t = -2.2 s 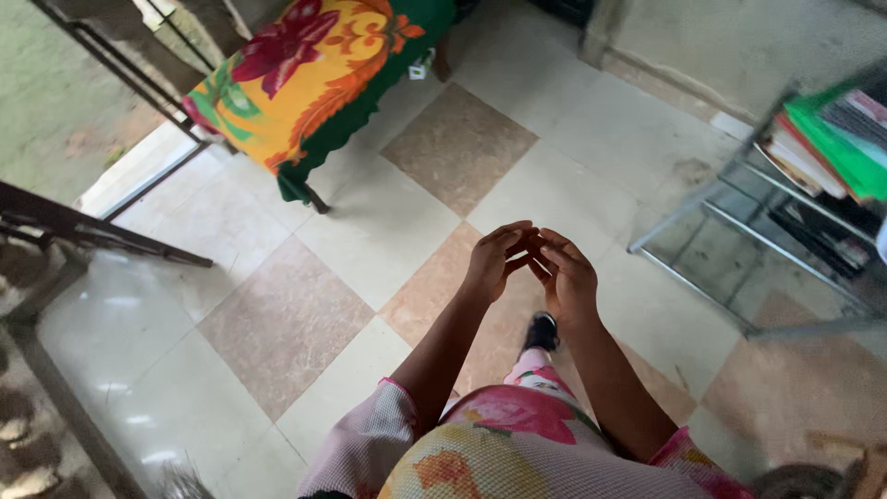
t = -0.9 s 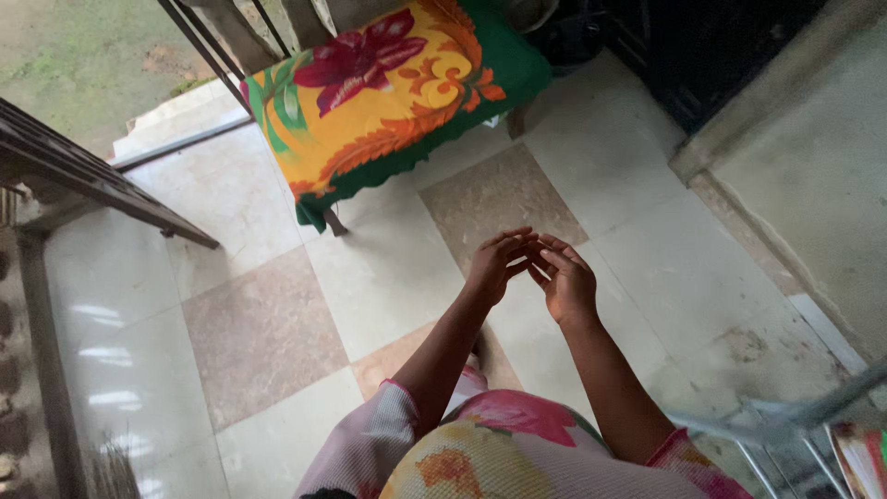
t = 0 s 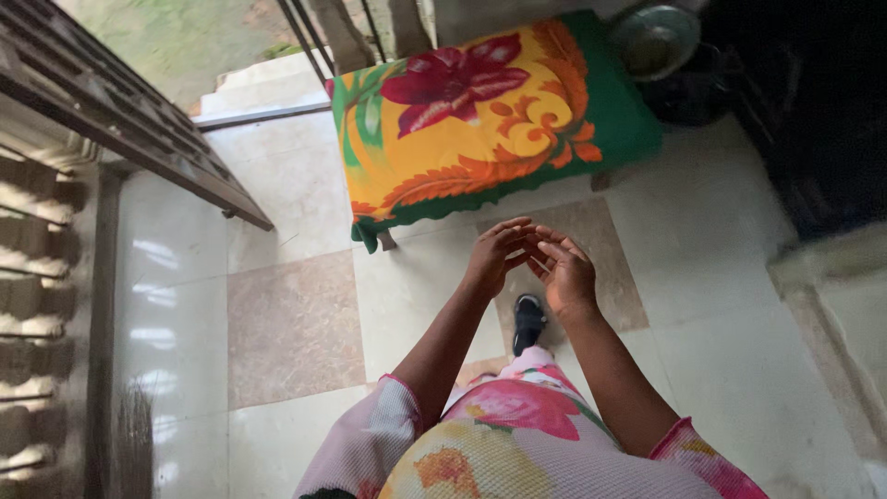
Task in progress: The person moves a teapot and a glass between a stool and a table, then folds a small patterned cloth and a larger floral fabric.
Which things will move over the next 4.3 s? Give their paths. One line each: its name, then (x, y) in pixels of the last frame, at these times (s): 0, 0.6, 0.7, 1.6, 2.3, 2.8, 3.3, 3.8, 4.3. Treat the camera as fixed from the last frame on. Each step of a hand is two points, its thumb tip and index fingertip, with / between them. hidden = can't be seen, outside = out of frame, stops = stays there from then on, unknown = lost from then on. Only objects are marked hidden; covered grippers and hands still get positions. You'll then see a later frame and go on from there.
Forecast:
yellow and green floral fabric: (485, 122) (485, 122) (485, 122) (485, 122) (485, 122) (485, 122) (485, 122) (481, 129) (486, 141)
left hand: (516, 227)/(527, 220) (504, 139)/(510, 132) (499, 136)/(505, 129) (385, 124)/(389, 118) (323, 129)/(326, 124) (310, 148)/(315, 147) (327, 184)/(331, 184) (347, 186)/(350, 187) (358, 193)/(363, 201)
right hand: (547, 243)/(541, 229) (535, 137)/(526, 133) (530, 132)/(521, 128) (403, 109)/(396, 109) (334, 108)/(329, 112) (331, 97)/(330, 98) (339, 131)/(341, 134) (348, 157)/(351, 160) (358, 174)/(364, 167)

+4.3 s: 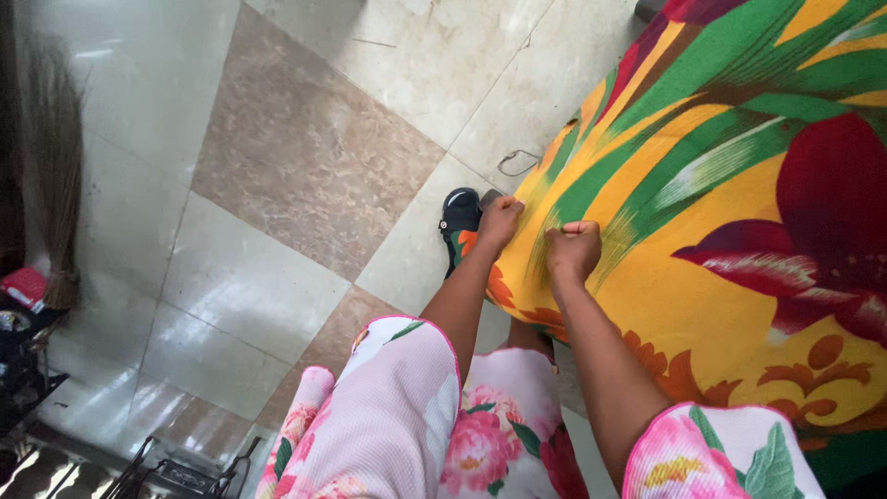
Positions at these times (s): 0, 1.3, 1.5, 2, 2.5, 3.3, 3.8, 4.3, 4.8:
yellow and green floral fabric: (748, 256) (727, 233) (742, 234) (808, 293) (836, 346) (842, 421) outside outside outside
left hand: (521, 202)/(516, 202) (532, 244)/(524, 229) (549, 267)/(539, 244) (673, 389)/(682, 362) (814, 366)/(809, 358) (636, 473)/(644, 438) outside outside outside
right hand: (549, 230)/(568, 231) (545, 233)/(565, 236) (553, 251)/(569, 231) (629, 370)/(631, 353) outside outside outside outside outside

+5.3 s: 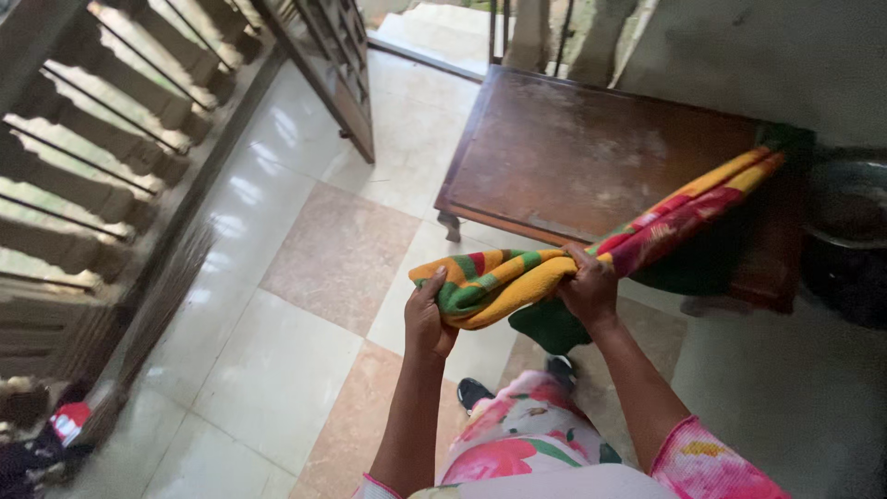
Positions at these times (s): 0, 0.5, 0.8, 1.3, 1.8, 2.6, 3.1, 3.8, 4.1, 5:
yellow and green floral fabric: (617, 256) (785, 281) outside outside outside outside outside outside outside (777, 280)
left hand: (438, 268)/(447, 263) (668, 276)/(666, 265) (854, 311)/(866, 312) outside outside outside outside outside outside (764, 266)/(720, 239)
right hand: (547, 262)/(556, 255) (840, 286)/(835, 276) outside outside outside outside outside outside outside (824, 292)/(750, 250)

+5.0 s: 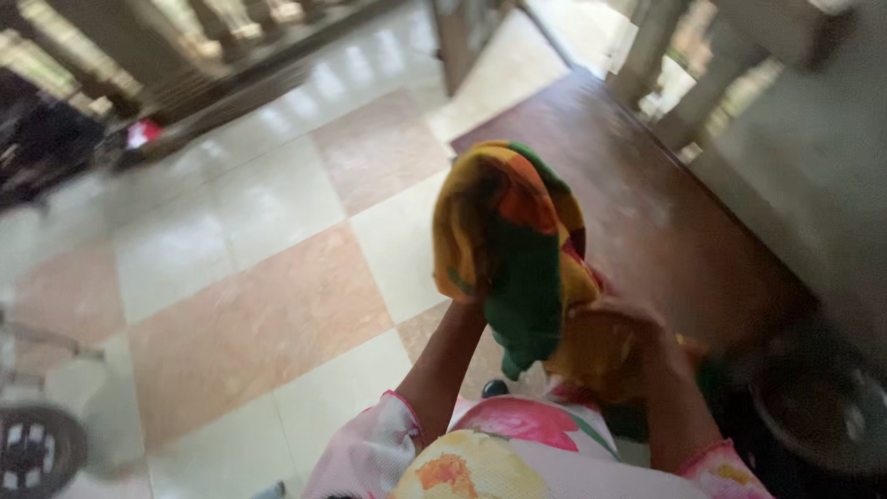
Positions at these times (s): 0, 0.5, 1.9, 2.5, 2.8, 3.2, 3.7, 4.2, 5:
yellow and green floral fabric: (534, 270) (403, 248) (163, 147) (40, 137) (4, 140) outside outside outside outside
left hand: (504, 228)/(493, 192) (325, 220)/(336, 206) (218, 173)/(139, 182) (44, 166)/(28, 168) outside outside outside outside outside
right hand: (571, 313)/(564, 264) (450, 244)/(447, 239) (127, 110)/(106, 95) (6, 85)/outside outside outside outside outside outside

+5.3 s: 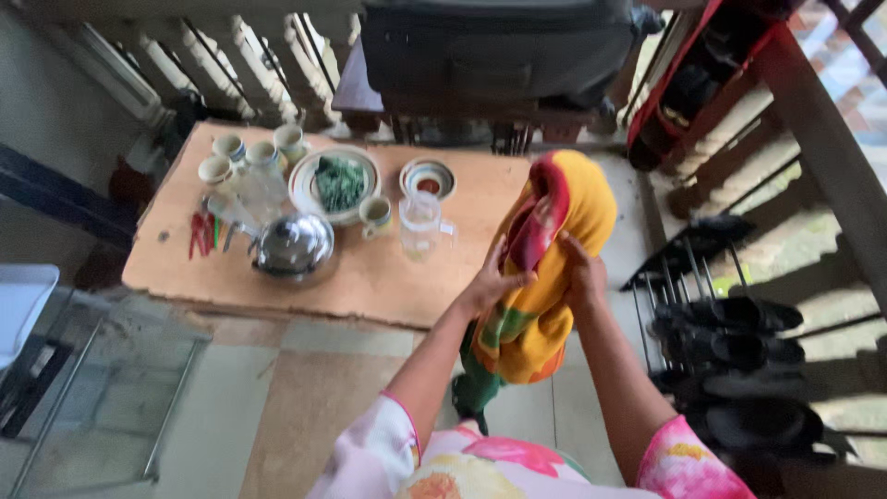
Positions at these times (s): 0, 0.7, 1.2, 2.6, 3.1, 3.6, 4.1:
yellow and green floral fabric: (541, 270) (507, 233) (506, 245) (492, 227) stops
left hand: (531, 276)/(511, 231) (506, 219)/(470, 169) (504, 232)/(490, 206) (351, 281)/(354, 272) (273, 327)/(282, 316) (232, 316)/(240, 305) (226, 234)/(236, 228)
right hand: (564, 236)/(561, 229) (518, 186)/(518, 190) (509, 202)/(508, 205) (406, 236)/(395, 234) (311, 295)/(300, 294) (262, 281)/(256, 281) (240, 211)/(237, 211)

